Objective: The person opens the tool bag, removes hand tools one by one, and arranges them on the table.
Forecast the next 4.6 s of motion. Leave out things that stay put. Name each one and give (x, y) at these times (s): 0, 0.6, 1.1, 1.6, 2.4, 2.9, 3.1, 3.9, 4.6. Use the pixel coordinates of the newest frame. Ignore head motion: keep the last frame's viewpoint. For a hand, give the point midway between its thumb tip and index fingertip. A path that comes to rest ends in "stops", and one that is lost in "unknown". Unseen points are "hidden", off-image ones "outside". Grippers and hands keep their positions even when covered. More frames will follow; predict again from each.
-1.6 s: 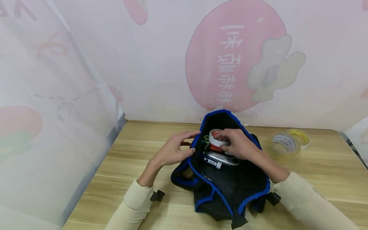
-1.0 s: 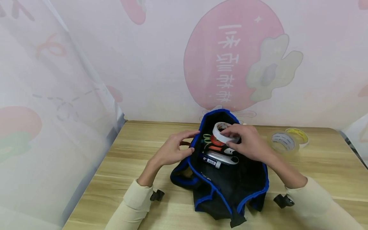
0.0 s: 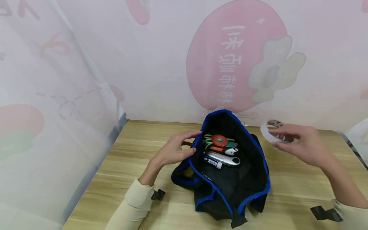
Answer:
white tape roll with red-printed core: hidden (309, 142) (317, 153) (312, 157) (309, 159) stops

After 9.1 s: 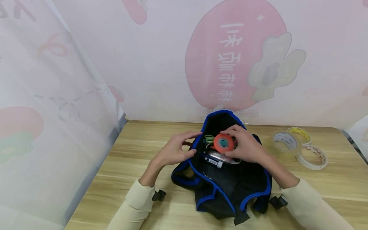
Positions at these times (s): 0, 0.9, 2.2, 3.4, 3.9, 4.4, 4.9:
red tape roll: (224, 143) (258, 136) (315, 138) (326, 143) (325, 149) stops
right hand: (215, 143) (248, 136) (306, 136) (318, 140) (317, 138) (300, 132) (272, 131)

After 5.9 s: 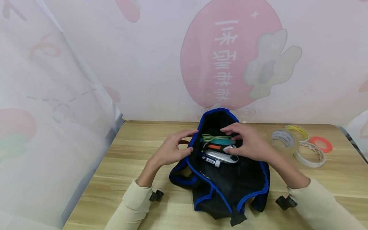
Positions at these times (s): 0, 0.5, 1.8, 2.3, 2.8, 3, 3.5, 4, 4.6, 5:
blue and white glue stick: (210, 160) (210, 160) (209, 163) (213, 160) (225, 148) (232, 146) (252, 141) (271, 144) (279, 156) (280, 162)
right hand: (216, 140) (205, 149) (200, 162) (204, 160) (219, 150) (225, 147) (246, 142) (264, 144) (272, 156) (272, 162)

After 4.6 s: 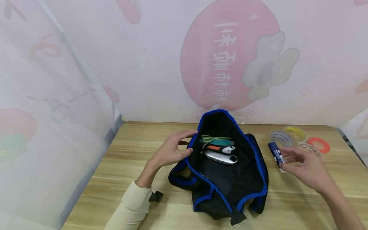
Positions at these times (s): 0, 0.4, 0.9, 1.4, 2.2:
blue and white glue stick: (278, 157) (278, 162) (276, 165) (276, 169) (276, 169)
right hand: (270, 156) (270, 162) (269, 165) (269, 167) (265, 153)

